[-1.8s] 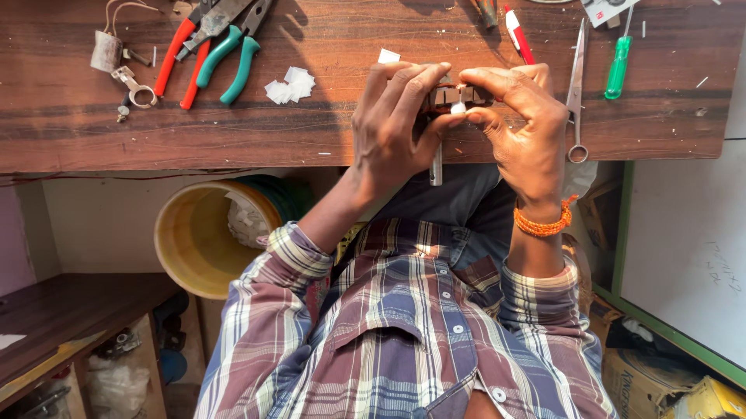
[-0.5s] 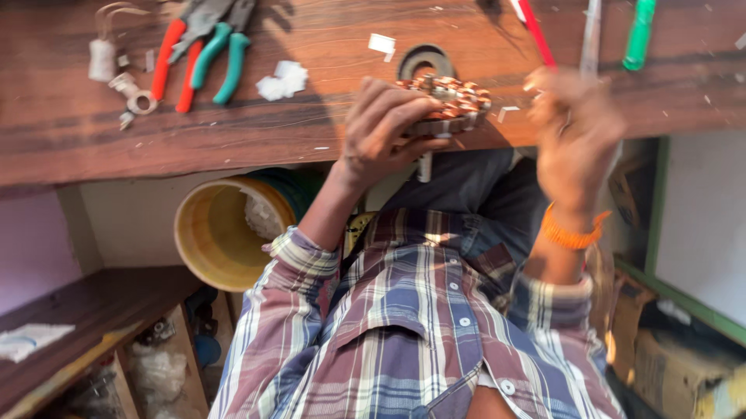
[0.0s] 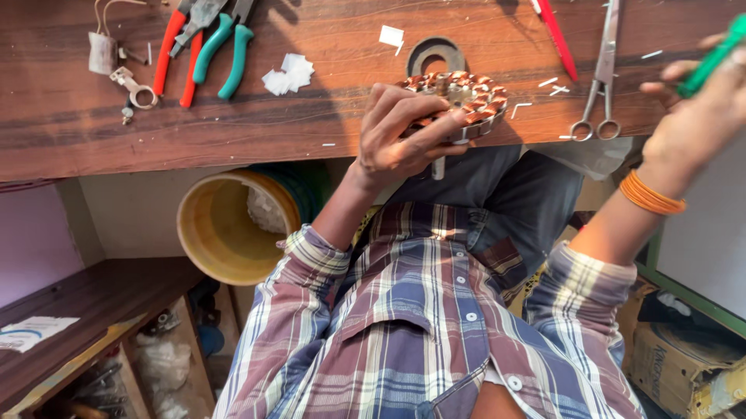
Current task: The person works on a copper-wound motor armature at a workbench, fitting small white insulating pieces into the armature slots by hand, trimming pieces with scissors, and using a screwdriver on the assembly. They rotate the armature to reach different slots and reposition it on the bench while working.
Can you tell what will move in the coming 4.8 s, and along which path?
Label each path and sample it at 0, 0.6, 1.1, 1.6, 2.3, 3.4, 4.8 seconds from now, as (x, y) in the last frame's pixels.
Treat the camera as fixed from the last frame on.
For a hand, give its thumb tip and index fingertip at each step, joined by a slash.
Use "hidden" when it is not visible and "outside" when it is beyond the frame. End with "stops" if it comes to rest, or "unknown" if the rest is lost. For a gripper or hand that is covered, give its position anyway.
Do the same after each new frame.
copper-wound motor armature: (452, 105) (458, 82) (459, 81) (461, 82) (459, 76) (441, 82) (428, 94)
green-handled screwdriver: (713, 58) (679, 146) (558, 161) (549, 168) (536, 143) (672, 130) (507, 172)
left hand: (466, 149)/(460, 115) (475, 128)/(457, 91) (481, 123)/(462, 86) (480, 127)/(462, 88) (475, 113)/(463, 81) (441, 118)/(464, 96) (432, 137)/(445, 103)
right hand: (730, 62)/(714, 55) (680, 165)/(653, 134) (525, 153)/(557, 132) (510, 144)/(560, 140) (485, 107)/(513, 112) (670, 166)/(653, 125) (469, 163)/(464, 144)

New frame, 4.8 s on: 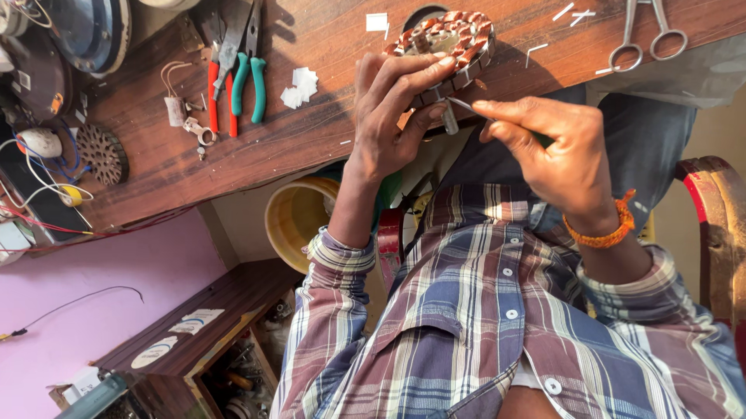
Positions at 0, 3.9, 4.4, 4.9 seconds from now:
copper-wound motor armature: (441, 56) (452, 28) stops
green-handled screwdriver: (513, 126) hidden hidden outside
left hand: (444, 104)/(444, 63) (372, 91)/(341, 70) (406, 137)/(379, 107) (390, 141)/(387, 135)

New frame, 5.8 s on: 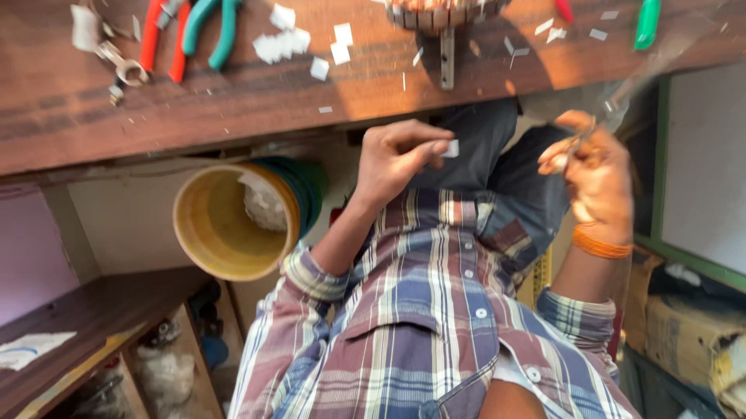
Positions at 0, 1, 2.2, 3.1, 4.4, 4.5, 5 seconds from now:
steel scissors: (612, 107) (470, 173) (473, 176) (503, 166) (629, 37) stops
small white insulating piece: (450, 148) (463, 139) (460, 140) (460, 135) (480, 149) (477, 146) (481, 136)
left hand: (439, 146)/(444, 139) (459, 132)/(459, 132) (456, 136)/(461, 131) (451, 127)/(454, 125) (473, 151)/(477, 146) (471, 147)/(475, 141) (474, 145)/(475, 130)
right hand: (546, 160)/(556, 122) (460, 244)/(444, 205) (461, 255)/(442, 204) (512, 226)/(494, 193) (493, 154)/(492, 149) (493, 150)/(491, 144) (482, 133)/(488, 131)

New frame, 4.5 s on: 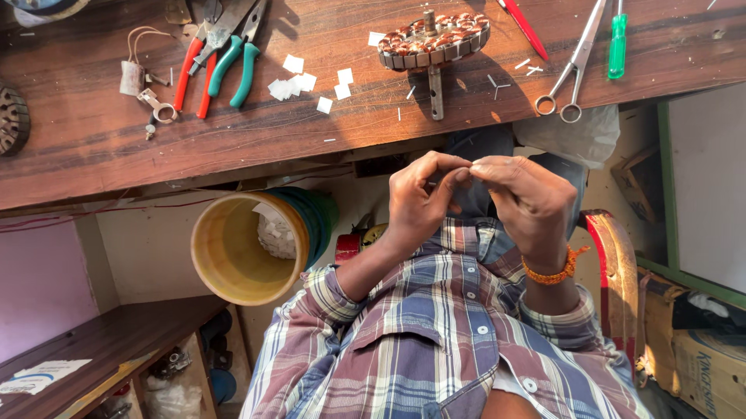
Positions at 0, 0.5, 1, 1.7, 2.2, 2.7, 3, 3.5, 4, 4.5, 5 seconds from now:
copper-wound motor armature: (432, 43) (432, 43) (432, 43) (432, 43) (432, 43) (432, 43) (432, 43) (433, 42) (433, 27) (437, 12) outside
small white insulating piece: (470, 170) (473, 161) (471, 168) (467, 186) (464, 189) (464, 209) (460, 194) (531, 165) (546, 91) (463, 7) outside
left hand: (464, 171)/(468, 166) (467, 169)/(467, 155) (464, 169)/(466, 159) (460, 190)/(458, 185) (456, 191)/(457, 181) (460, 214)/(463, 198) (462, 199)/(456, 190) (419, 65)/(419, 6) (423, 43)/outside (434, 35)/outside (443, 27)/outside
right hand: (484, 173)/(481, 167) (474, 158)/(480, 156) (475, 163)/(483, 158) (467, 186)/(477, 179) (463, 191)/(476, 178) (473, 206)/(473, 202) (467, 191)/(466, 193) (535, 167)/(536, 163) (543, 84)/(565, 82) (472, 5)/outside (472, 3)/outside

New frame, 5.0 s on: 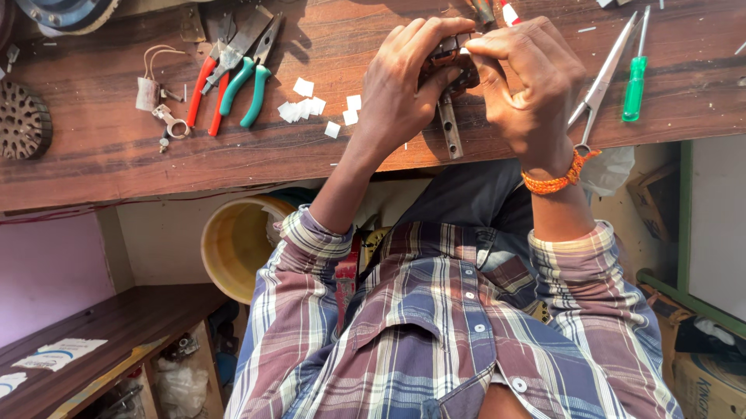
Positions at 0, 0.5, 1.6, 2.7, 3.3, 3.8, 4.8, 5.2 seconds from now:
copper-wound motor armature: (449, 61) (447, 69) (460, 70) (456, 117) (450, 122) (456, 123) (460, 77) (460, 77)
steel scissors: (598, 87) (598, 87) (598, 87) (598, 87) (598, 87) (598, 87) (588, 107) (608, 111)
small white insulating piece: (465, 50) (466, 53) (472, 65) (474, 129) (464, 142) hidden hidden hidden
small white insulating piece: (332, 129) (332, 129) (332, 129) (332, 129) (332, 129) (332, 129) (345, 139) (350, 143)
left hand: (454, 72)/(465, 24) (455, 66)/(450, 9) (468, 72)/(468, 37) (475, 135)/(453, 94) (471, 139)/(441, 116) (482, 140)/(455, 113) (395, 115)/(375, 70) (358, 172)/(344, 144)
right hand: (483, 56)/(478, 48) (477, 55)/(477, 38) (487, 88)/(473, 77) (469, 133)/(482, 92) (461, 145)/(472, 103) (471, 138)/(485, 102) (548, 141)/(572, 141) (587, 162)/(620, 121)

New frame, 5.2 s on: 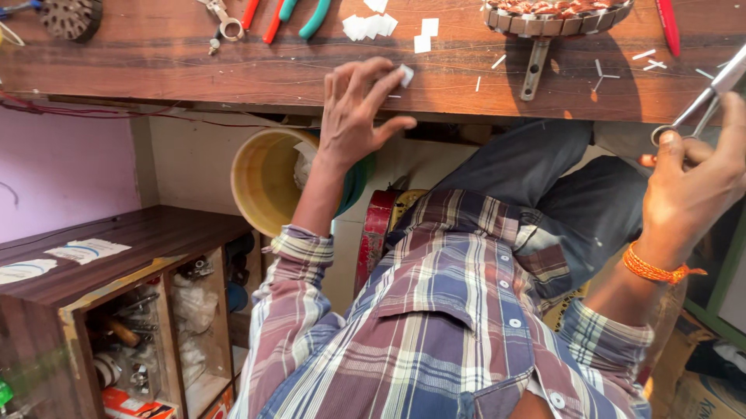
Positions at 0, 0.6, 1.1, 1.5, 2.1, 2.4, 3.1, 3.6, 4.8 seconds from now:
steel scissors: (717, 87) (575, 165) (505, 182) (505, 179) (556, 153) (575, 167) (540, 175) (535, 168) outside
small white insulating piece: (404, 76) (495, 126) (502, 149) (499, 146) (505, 151) (522, 158) (545, 129) (540, 126) (560, 165)
left hand: (406, 113)/(396, 78) (481, 121)/(487, 110) (495, 144)/(497, 142) (493, 139)/(495, 138) (503, 147)/(509, 129) (512, 150)/(519, 147) (535, 125)/(538, 120) (533, 119)/(536, 119) (545, 160)/(548, 157)
right hand: (668, 146)/(726, 102) (523, 235)/(520, 195) (492, 256)/(473, 214) (494, 243)/(482, 215) (508, 224)/(502, 191) (524, 224)/(520, 184) (508, 249)/(496, 204) (513, 235)/(503, 215) (558, 170)/(568, 163)

